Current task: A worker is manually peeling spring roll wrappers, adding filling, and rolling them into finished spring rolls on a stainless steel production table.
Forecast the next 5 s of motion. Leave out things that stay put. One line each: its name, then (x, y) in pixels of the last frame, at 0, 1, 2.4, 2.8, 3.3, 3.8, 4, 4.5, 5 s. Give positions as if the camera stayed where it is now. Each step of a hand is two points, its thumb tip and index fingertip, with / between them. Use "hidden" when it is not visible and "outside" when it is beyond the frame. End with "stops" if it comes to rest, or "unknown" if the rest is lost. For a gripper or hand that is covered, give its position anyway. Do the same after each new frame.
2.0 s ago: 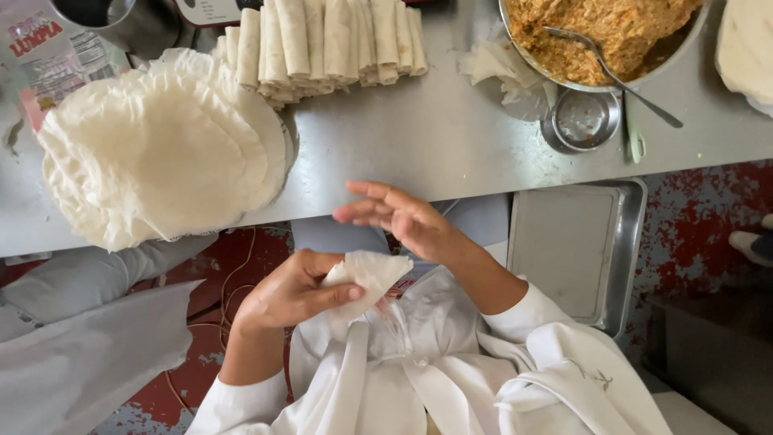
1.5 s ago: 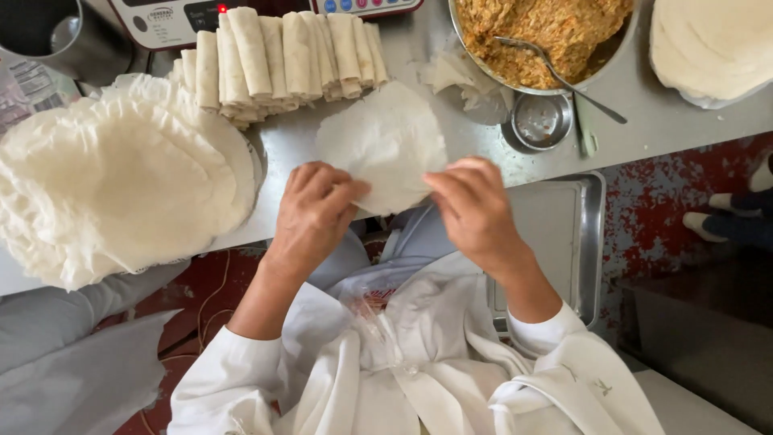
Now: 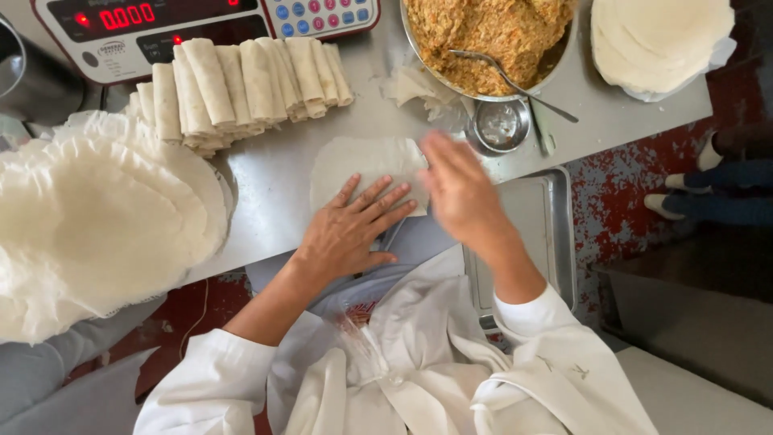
metal fork: (510, 82) outside (463, 128) (425, 193) (501, 98) stops
portion of orange filling: hidden hidden (417, 113) (377, 205) (374, 203) (377, 208) (366, 210) stops
left hand: (398, 261)/(414, 203) (399, 234)/(394, 188) (352, 203)/(328, 158) (366, 208)/(363, 195) (371, 214)/(363, 188) (378, 214)/(379, 198) (367, 216)/(364, 188) (330, 237)/(318, 210) (339, 218)/(305, 184)
right hand: (417, 173)/(419, 144) (529, 17)/(514, 7) (478, 141)/(466, 129) (466, 193)/(452, 192) (430, 166)/(434, 147) (457, 174)/(456, 177) (556, 137)/(563, 134) (434, 210)/(415, 203) (414, 212)/(436, 183)

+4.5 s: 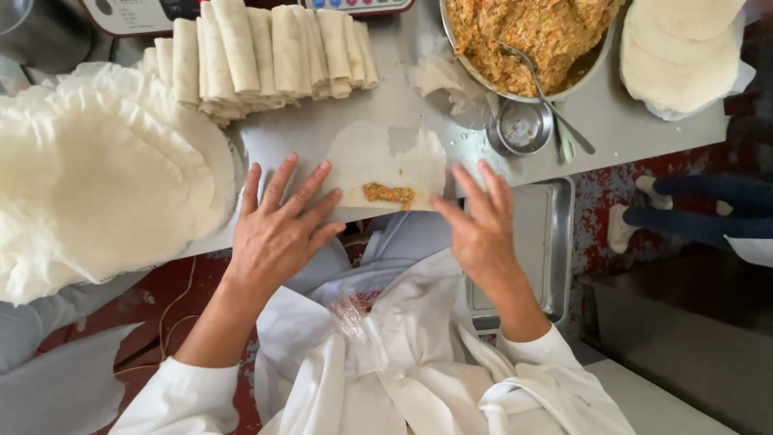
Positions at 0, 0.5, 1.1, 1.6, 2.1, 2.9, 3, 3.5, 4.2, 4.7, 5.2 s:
thin white spring roll wrapper: (386, 164) (384, 171) (382, 172) (384, 171) (383, 172) (391, 166) (386, 152) (387, 153) (385, 155) (365, 199) (238, 31)
left hand: (347, 219)/(336, 190) (355, 201)/(324, 162) (409, 215)/(399, 189) (402, 207)/(398, 169) (389, 209)/(388, 184) (387, 173)/(386, 169) (383, 176)/(386, 168) (372, 158)/(376, 144) (382, 178)/(379, 150) (362, 214)/(355, 200) (290, 45)/(247, 21)
right hand: (454, 203)/(435, 194) (431, 203)/(458, 176) (490, 153)/(509, 116) (403, 161)/(393, 125) (391, 217)/(394, 209) (387, 182)/(393, 161) (388, 175)/(391, 164) (399, 154)/(399, 144) (397, 165)/(393, 142) (369, 205)/(379, 172) (387, 177)/(394, 153)

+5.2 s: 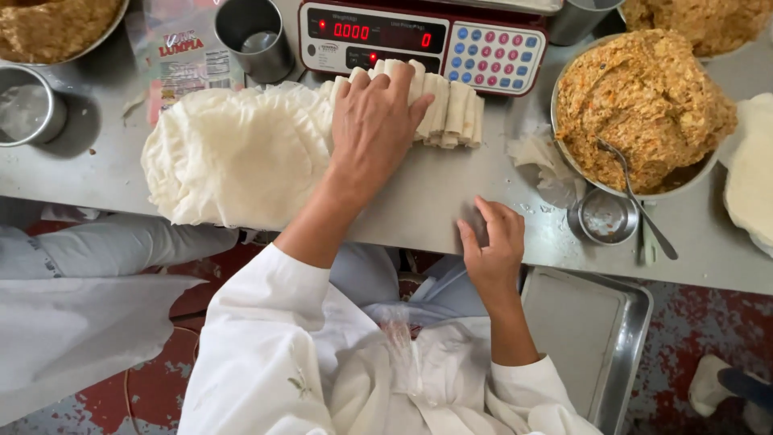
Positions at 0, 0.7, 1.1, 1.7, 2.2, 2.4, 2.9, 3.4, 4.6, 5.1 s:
thin white spring roll wrapper: hidden hidden hidden (207, 179) (454, 241) (449, 261) (470, 217) (472, 209) stops
metal fork: (632, 196) (632, 196) (632, 196) (632, 196) (632, 196) (632, 196) (632, 196) (632, 196) (604, 185) (617, 175)
left hand: (428, 99)/(405, 77) (322, 187)/(307, 164) (303, 186)/(289, 166) (140, 158)/(181, 133) (435, 242)/(438, 228) (425, 264)/(427, 240) (426, 229)/(430, 230) (459, 286)/(502, 247) (459, 291)/(507, 252) (462, 292)/(505, 251)
right hand: (465, 221)/(478, 202) (456, 225)/(462, 216) (456, 223)/(460, 218) (448, 220)/(457, 208) (437, 255)/(457, 217) (482, 248)/(493, 244) (519, 249)/(508, 239) (569, 222)/(589, 206) (618, 200)/(611, 183) (626, 187)/(614, 179)

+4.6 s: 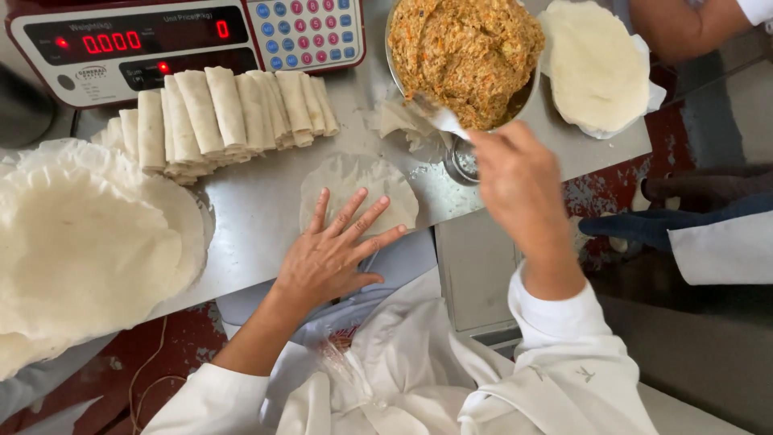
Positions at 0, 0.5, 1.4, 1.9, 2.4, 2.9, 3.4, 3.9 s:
thin white spring roll wrapper: (359, 197) (359, 197) (359, 197) (359, 197) (358, 218) (363, 216) (362, 201) (361, 198)
metal fork: (465, 133) (472, 118) (478, 129) (482, 139) stops
portion of orange filling: hidden hidden (371, 220) (366, 221) (364, 239) hidden hidden hidden
left hand: (380, 280)/(408, 229) (383, 280)/(405, 228) (364, 224)/(361, 217) (306, 223)/(298, 218) (344, 243)/(319, 219) (371, 243)/(370, 226) (365, 216)/(359, 217) (357, 217)/(363, 198)
right hand: (481, 144)/(470, 130) (483, 128)/(472, 122) (493, 172)/(477, 171) (407, 209)/(417, 207) (388, 237)/(414, 206) (374, 245)/(379, 228) (372, 216)/(376, 211) (370, 196)/(370, 193)

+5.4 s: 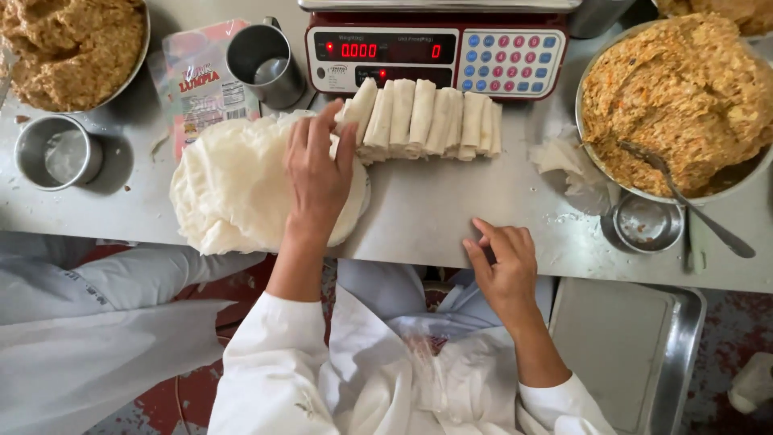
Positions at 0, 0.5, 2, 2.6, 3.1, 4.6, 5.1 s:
metal fork: (681, 198) (681, 198) (681, 198) (681, 198) (678, 184) (540, 263) (663, 181)
left hand: (354, 129)/(345, 111) (334, 193)/(316, 177) (445, 243)/(449, 246) (484, 306)/(530, 263) (482, 308)/(530, 264) (483, 253)/(487, 232) (439, 235)/(435, 201)
right hand: (466, 240)/(474, 221) (466, 240)/(471, 223) (541, 266)/(525, 265) (580, 230)/(599, 208) (651, 203)/(651, 187) (567, 275)/(545, 268) (645, 207)/(644, 201)

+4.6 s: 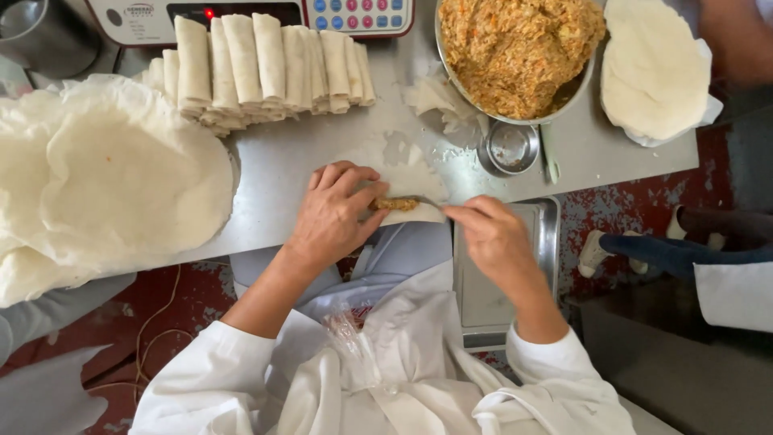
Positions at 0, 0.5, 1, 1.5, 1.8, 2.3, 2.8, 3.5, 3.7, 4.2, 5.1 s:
thin white spring roll wrapper: (389, 179) (389, 179) (381, 194) (386, 193) (392, 186) (395, 175) (394, 168) (395, 149) (391, 167) (218, 68) (206, 61)
metal fork: (440, 207) (524, 107) (535, 118) stops
left hand: (385, 211)/(384, 188) (336, 203)/(322, 167) (344, 217)/(314, 178) (386, 219)/(384, 196) (392, 216)/(391, 197) (397, 187)/(388, 187) (384, 189)/(393, 169) (384, 162)/(389, 141) (389, 174)/(385, 150) (234, 110)/(202, 73) (27, 198)/(55, 172)
right hand: (464, 212)/(444, 211) (515, 134)/(513, 128) (434, 219)/(458, 193) (411, 219)/(424, 188) (396, 228)/(407, 216) (399, 197)/(406, 185) (403, 166)/(403, 164) (406, 158)/(405, 141) (393, 175)/(397, 152) (364, 196)/(366, 170) (358, 199)/(358, 180)

